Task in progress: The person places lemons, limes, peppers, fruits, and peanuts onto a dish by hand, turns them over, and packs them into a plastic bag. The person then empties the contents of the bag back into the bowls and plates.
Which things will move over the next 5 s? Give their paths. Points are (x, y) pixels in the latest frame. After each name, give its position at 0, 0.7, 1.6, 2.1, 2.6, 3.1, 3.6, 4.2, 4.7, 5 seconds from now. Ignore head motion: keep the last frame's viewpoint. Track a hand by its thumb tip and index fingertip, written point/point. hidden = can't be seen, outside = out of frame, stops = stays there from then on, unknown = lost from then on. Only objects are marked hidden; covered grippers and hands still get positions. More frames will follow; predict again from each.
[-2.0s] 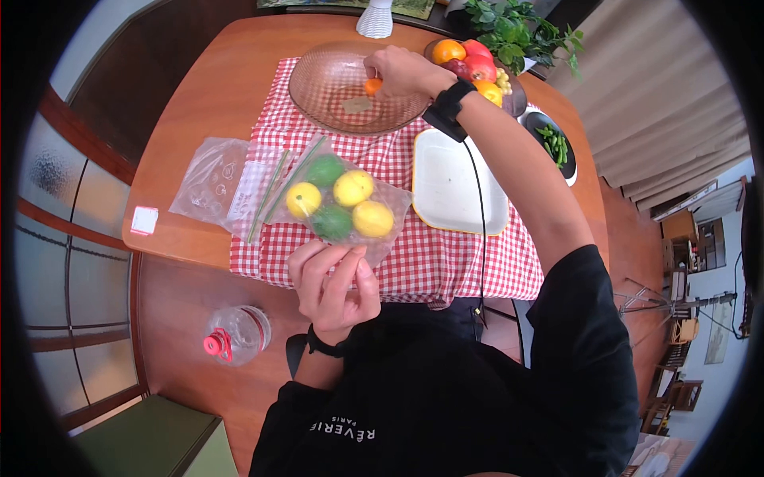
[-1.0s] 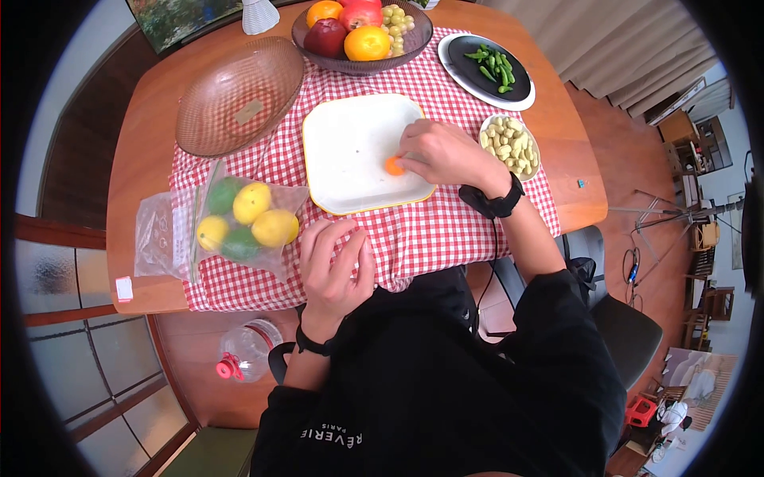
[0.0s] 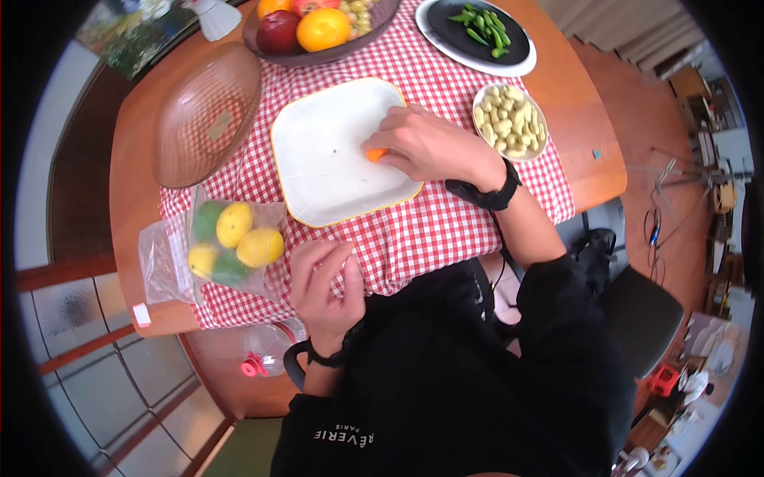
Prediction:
small orange kumquat: (375, 153) (378, 149) (368, 140) (348, 183) (252, 283) (257, 272) (257, 272) hidden hidden hidden
clear zip bag with white label: (233, 242) (233, 242) (233, 242) (233, 242) (225, 248) (218, 253) (217, 253) (220, 243) (222, 244) (218, 240)
left hand: (347, 266)/(344, 253) (305, 319)/(298, 305) (318, 288)/(319, 278) (289, 300)/(275, 306) (285, 299)/(272, 303) (278, 299)/(252, 291) (264, 288)/(236, 273) (266, 266)/(268, 244) (264, 279)/(271, 255) (252, 275)/(257, 262)
right hand: (386, 160)/(375, 147) (385, 157)/(373, 142) (381, 148)/(373, 123) (349, 200)/(348, 173) (264, 294)/(262, 276) (293, 276)/(274, 267) (321, 246)/(304, 230) (345, 226)/(331, 209) (371, 210)/(357, 190) (378, 210)/(364, 187)

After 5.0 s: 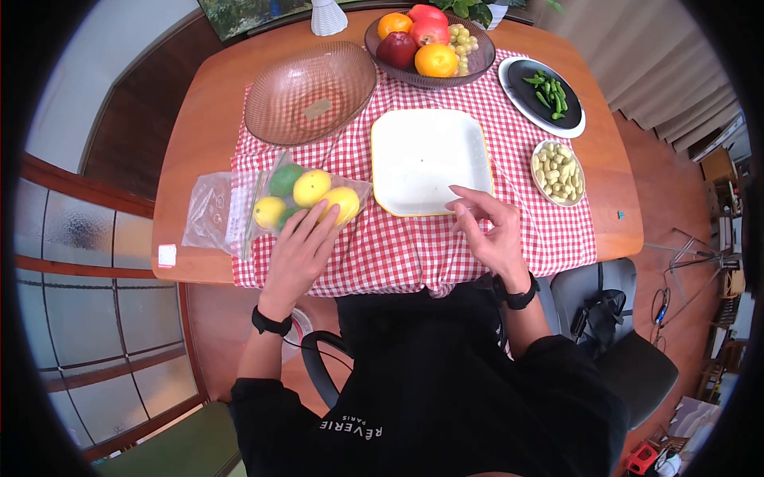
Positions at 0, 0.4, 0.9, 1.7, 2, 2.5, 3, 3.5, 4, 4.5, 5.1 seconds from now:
small orange kumquat: hidden (269, 185) (243, 119) (294, 78) (313, 105) (303, 113) (294, 120) stops
clear zip bag with white label: (301, 199) (270, 176) (257, 132) (335, 65) (340, 74) (329, 69) (309, 74) (304, 62) (286, 38) (207, 136) (292, 205)
yellow lemon: (269, 212) (267, 203) (265, 189) (365, 78) (365, 73) (349, 55) (331, 59) (330, 65) (339, 97) stops
yellow lemon: (312, 187) (297, 158) (276, 113) (325, 54) (333, 71) (328, 76) (305, 88) (291, 91) (288, 102) stops
yellow lemon: (341, 204) (271, 143) (252, 75) (287, 64) (315, 97) (322, 108) (322, 109) (314, 107) (312, 114) stops
green lime: (285, 180) (286, 165) (288, 144) hidden hidden hidden (297, 74) (294, 73) (308, 86) stops
green lime: (290, 219) (271, 205) (248, 161) (326, 85) (338, 97) (341, 100) (342, 88) (336, 89) (326, 78) stops
left hand: (324, 239)/(334, 228) (250, 182)/(249, 167) (202, 106)/(203, 97) (280, 93)/(283, 93) (303, 109)/(303, 112) (302, 111)/(299, 110) (273, 47)/(268, 43) (259, 30)/(254, 30) (231, 21)/(225, 19) (158, 177)/(163, 168) (309, 218)/(293, 215)
right hand: (459, 208)/(452, 188) (428, 208)/(420, 186) (360, 171)/(349, 162) (362, 46)/(356, 64) (348, 44)/(370, 48) (330, 33)/(350, 33) (304, 36)/(313, 30) (325, 8)/(329, 6) outside (493, 40)/(497, 18) (515, 110)/(517, 93)

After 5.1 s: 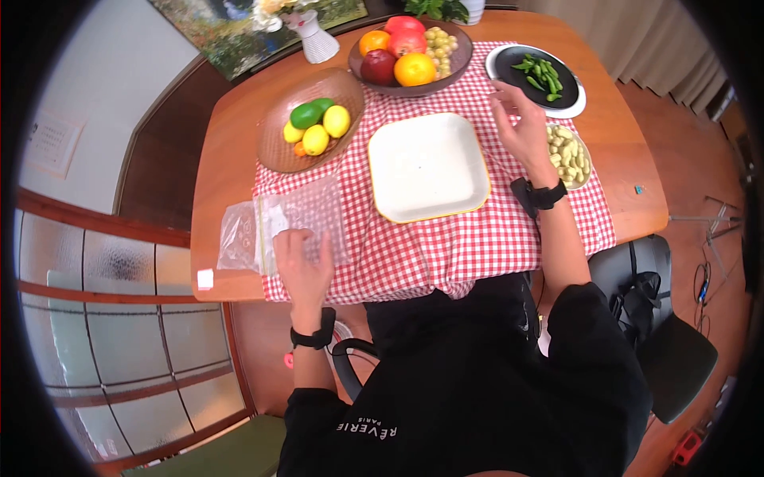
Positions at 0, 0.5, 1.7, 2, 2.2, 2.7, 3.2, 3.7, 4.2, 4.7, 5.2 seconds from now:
small white bowl: (568, 157) (568, 157) (568, 157) (568, 157) (568, 157) (568, 157) (556, 155) (524, 122) (455, 135) (435, 132) (425, 125)
pile of peanuts in shells: (567, 156) (567, 156) (567, 156) (567, 156) (567, 156) (567, 156) (557, 153) (526, 122) (460, 137) (439, 150) (424, 170)
left hand: (317, 234)/(303, 233) (317, 224)/(313, 230) (321, 154)/(338, 162) (323, 176)/(329, 164) (317, 166)/(329, 152) (320, 160)/(332, 145) (321, 159)/(333, 143) (331, 153)/(343, 139) (392, 152)/(392, 131) (408, 169)/(418, 145) (383, 152)/(388, 131)
right hand: (494, 101)/(493, 83) (498, 108)/(497, 94) (544, 124)/(536, 124) (564, 106)/(555, 93) (575, 124)/(581, 106) (596, 149)/(605, 143) (588, 169)/(583, 165) (567, 126)/(558, 121) (493, 121)/(488, 112) (468, 114)/(460, 100) (459, 114)/(435, 94)

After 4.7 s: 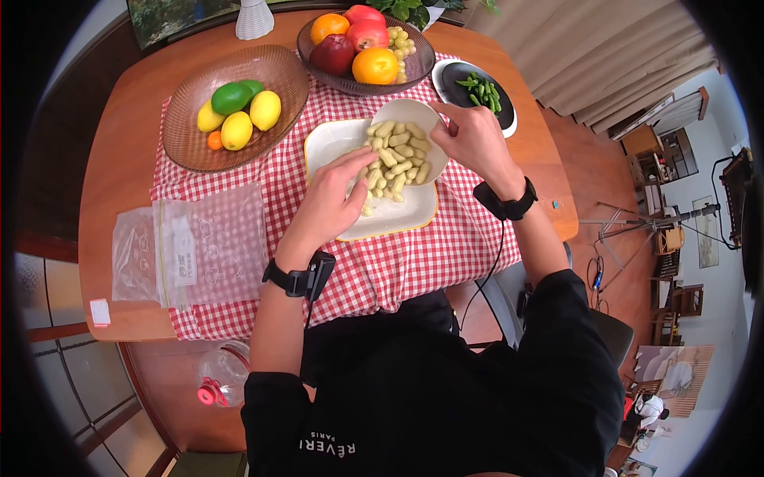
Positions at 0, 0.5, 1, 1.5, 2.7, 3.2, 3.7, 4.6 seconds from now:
small white bowl: (406, 142) (401, 134) (466, 119) (512, 184) stops
pile of peanuts in shells: (395, 160) (375, 180) (372, 179) (372, 179) (381, 184) stops
left hand: (362, 179)/(375, 152) (336, 156)/(345, 132) (324, 149)/(330, 128) (333, 155)/(341, 133) (356, 193)/(361, 168) (354, 185)/(363, 162) stops
right hand: (439, 128)/(430, 110) (433, 126)/(415, 100) (505, 115)/(504, 102) (535, 194)/(532, 190) (392, 182)/(376, 162) (391, 171)/(383, 157) (389, 170)/(384, 158) (397, 158)/(386, 154)

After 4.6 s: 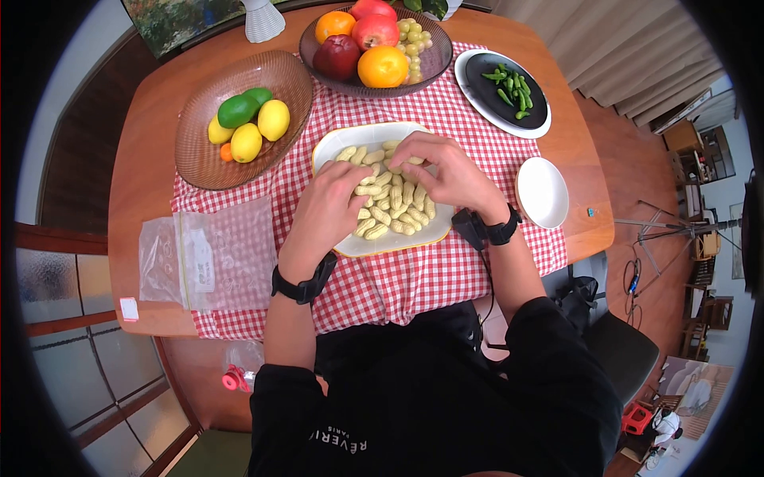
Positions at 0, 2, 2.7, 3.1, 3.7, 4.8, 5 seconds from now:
right hand: (406, 170)/(394, 166) (402, 156)/(399, 161) (404, 167)/(387, 160) (405, 169)/(387, 161) (403, 168)/(384, 162) (430, 168)/(395, 162) (433, 168)/(395, 157)

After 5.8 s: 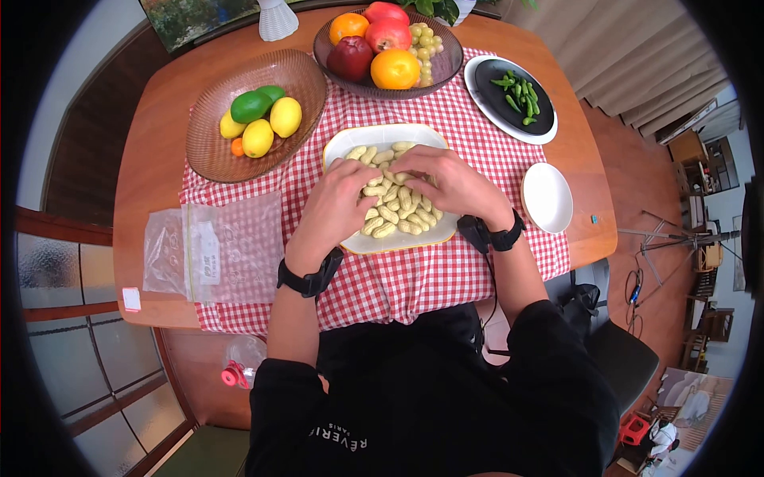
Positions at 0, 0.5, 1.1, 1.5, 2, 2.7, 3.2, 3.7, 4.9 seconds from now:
left hand: (373, 199)/(377, 175) (371, 222)/(378, 181) (373, 211)/(383, 172) (377, 207)/(380, 161) (376, 209)/(385, 183) (365, 186)/(369, 159) (372, 210)/(380, 181) (371, 196)/(380, 176) (352, 158)/(347, 138)
right hand: (410, 184)/(394, 171) (426, 210)/(412, 200) (418, 181)/(406, 156) (406, 200)/(387, 164) (412, 192)/(401, 178) (417, 180)/(404, 163) (404, 209)/(376, 171) (420, 203)/(398, 182) (433, 215)/(399, 198)

